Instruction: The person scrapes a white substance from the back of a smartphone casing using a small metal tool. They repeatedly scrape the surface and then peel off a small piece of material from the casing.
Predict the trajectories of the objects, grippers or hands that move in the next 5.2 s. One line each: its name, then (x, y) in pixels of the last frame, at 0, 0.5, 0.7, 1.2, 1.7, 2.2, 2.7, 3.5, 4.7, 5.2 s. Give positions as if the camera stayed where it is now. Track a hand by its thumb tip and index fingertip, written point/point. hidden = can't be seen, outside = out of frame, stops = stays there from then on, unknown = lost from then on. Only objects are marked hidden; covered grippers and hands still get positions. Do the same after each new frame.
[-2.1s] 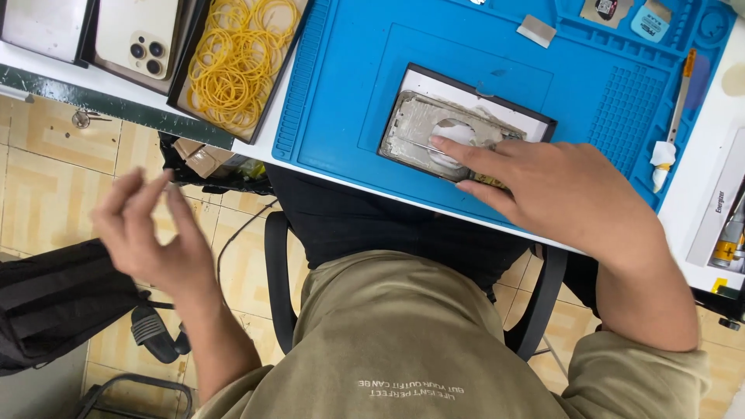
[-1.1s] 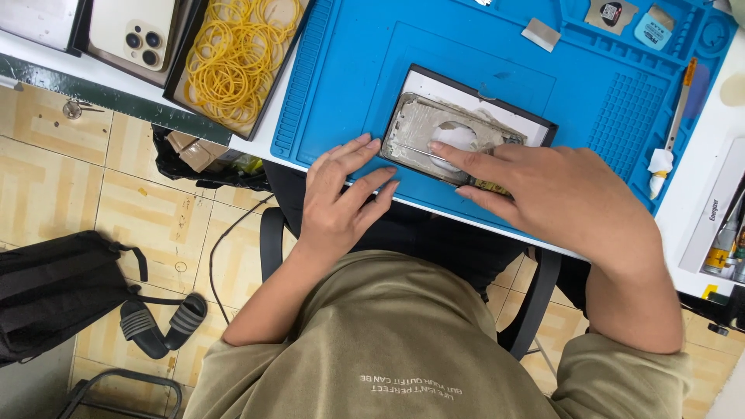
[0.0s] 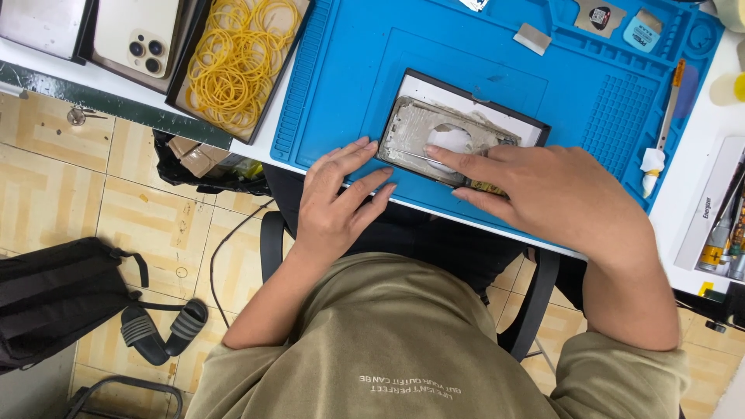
left hand: (392, 184)/(390, 173) (392, 187)/(390, 175) (393, 186)/(393, 173) (393, 185)/(393, 175) (392, 187)/(393, 175) (405, 181)/(393, 140) (418, 187)/(417, 124) (418, 174)/(418, 123) stops

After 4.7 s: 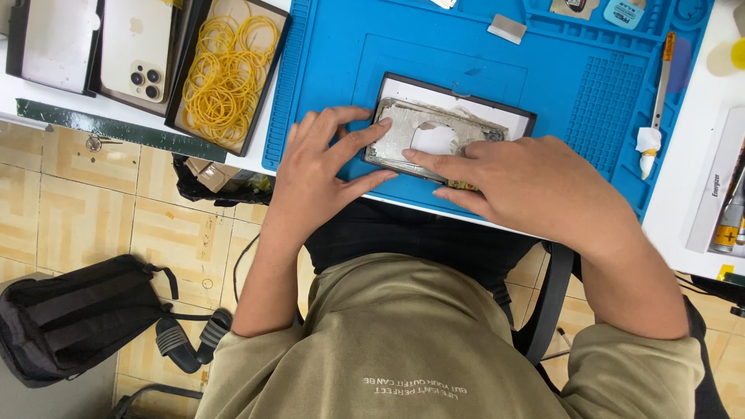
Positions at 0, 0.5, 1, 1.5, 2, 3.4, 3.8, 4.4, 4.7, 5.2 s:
black and yellow rotary tool with thin metal tip: (464, 185) (466, 184) (466, 185) (467, 184) (476, 183) (433, 25) (449, 26) (499, 5) (496, 35) (483, 13)
small flat grey metal blade: (506, 29) (506, 29) (506, 29) (506, 29) (506, 29) hidden (508, 39) outside outside outside
left hand: (395, 171)/(387, 122) (396, 171)/(388, 121) (394, 171)/(388, 123) (394, 171)/(388, 123) (390, 167)/(386, 119) outside outside outside outside outside
right hand: (442, 194)/(404, 154) (444, 195)/(408, 153) (444, 195)/(407, 153) (444, 194)/(409, 150) (449, 199)/(416, 155) (501, 61)/(509, 31) (509, 46)/(524, 36) outside outside outside

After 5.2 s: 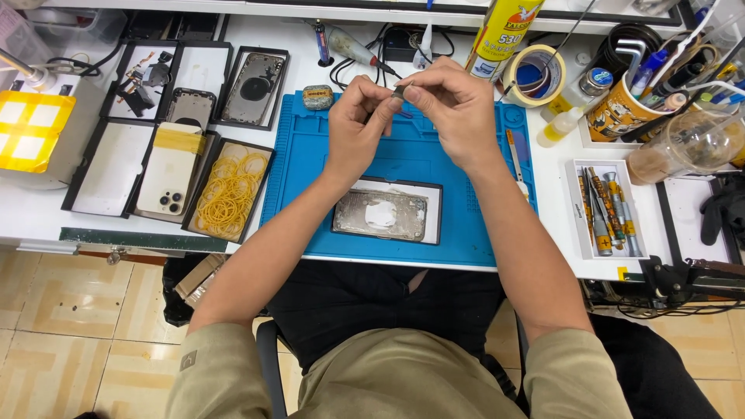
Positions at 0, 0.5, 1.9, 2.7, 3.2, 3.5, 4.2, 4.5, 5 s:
small flat grey metal blade: (399, 92) (399, 89) (416, 74) (403, 96) (404, 91) (400, 92) stops
right hand: (405, 90)/(401, 80) (402, 88)/(400, 76) (424, 71)/(422, 64) (409, 98)/(404, 87) (412, 87)/(404, 77) (405, 90)/(399, 81) (404, 85)/(398, 76) stops

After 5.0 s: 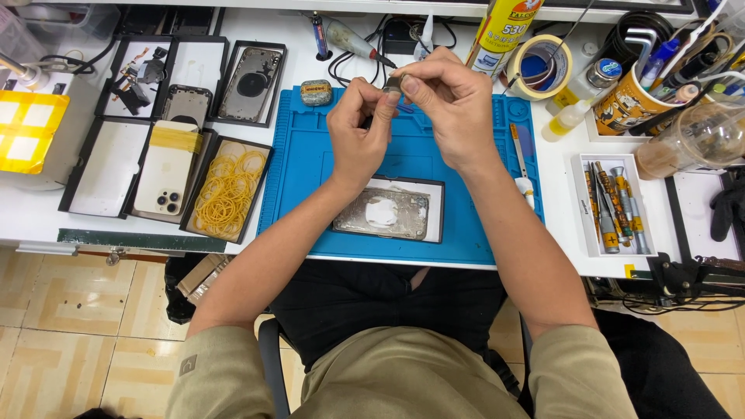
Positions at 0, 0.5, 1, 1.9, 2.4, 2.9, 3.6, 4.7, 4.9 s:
black and yellow rotary tool with thin metal tip: (367, 122) (366, 122) (365, 121) (381, 131) (367, 124) (367, 125) hidden (356, 145) (353, 143)
small flat grey metal blade: (393, 85) (394, 85) (394, 83) (402, 87) (396, 90) (395, 91) (445, 39) (379, 119) (396, 115)
left hand: (394, 97)/(387, 111) (395, 96)/(387, 111) (395, 95)/(383, 115) (402, 104)/(398, 106) (396, 99)/(385, 123) (396, 99)/(386, 122) (401, 96)/(380, 101) (360, 68)/(368, 64) (342, 61)/(351, 64)
right hand: (403, 80)/(397, 68) (402, 80)/(398, 69) (402, 78)/(397, 69) (408, 81)/(402, 69) (404, 83)/(396, 75) (402, 82)/(394, 74) (454, 43)/(450, 33) (386, 112)/(372, 76) (398, 110)/(392, 103)

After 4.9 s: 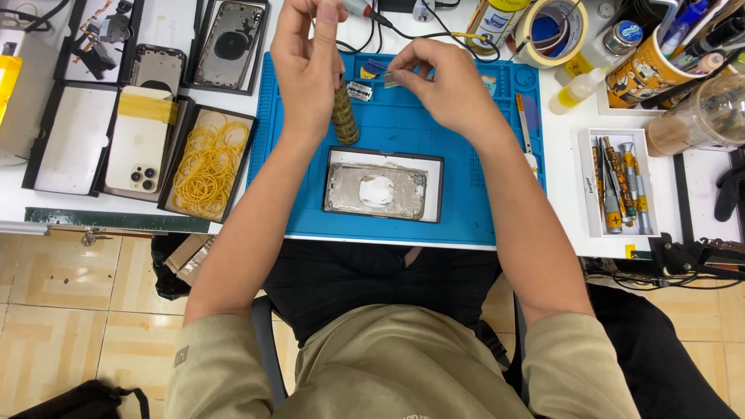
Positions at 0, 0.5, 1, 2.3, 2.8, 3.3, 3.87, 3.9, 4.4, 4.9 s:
black and yellow rotary tool with thin metal tip: (343, 113) (335, 103) (366, 105) (405, 196) (403, 197) (403, 198) stops
small flat grey metal blade: (392, 80) hidden hidden (366, 92) stops
left hand: (328, 11)/(340, 16) (268, 59)/(270, 39) (120, 149)/(127, 120) (325, 216)/(307, 185) (332, 198)/(313, 176) stops
right hand: (394, 75)/(388, 65) (357, 90)/(351, 58) (342, 114)/(340, 80) (395, 210)/(364, 185) (399, 208)/(363, 183) (397, 210)/(363, 183) stops

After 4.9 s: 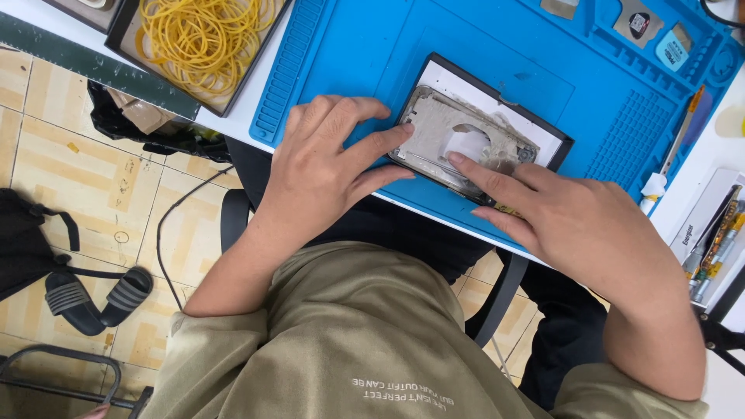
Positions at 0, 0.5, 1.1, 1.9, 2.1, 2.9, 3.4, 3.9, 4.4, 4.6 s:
left hand: (415, 173)/(405, 131) (415, 172)/(403, 130) (416, 171)/(403, 130) (416, 173)/(404, 130) (415, 172)/(404, 130) (413, 170)/(403, 127) (414, 171)/(407, 119) (414, 171)/(407, 108) stops
right hand: (489, 218)/(458, 156) (486, 217)/(455, 157) (485, 216)/(453, 157) (483, 215)/(452, 156) (481, 216)/(451, 156) (481, 211)/(454, 152) (482, 211)/(460, 146) (483, 209)/(462, 146) (490, 211)/(469, 147) (493, 211)/(471, 149)

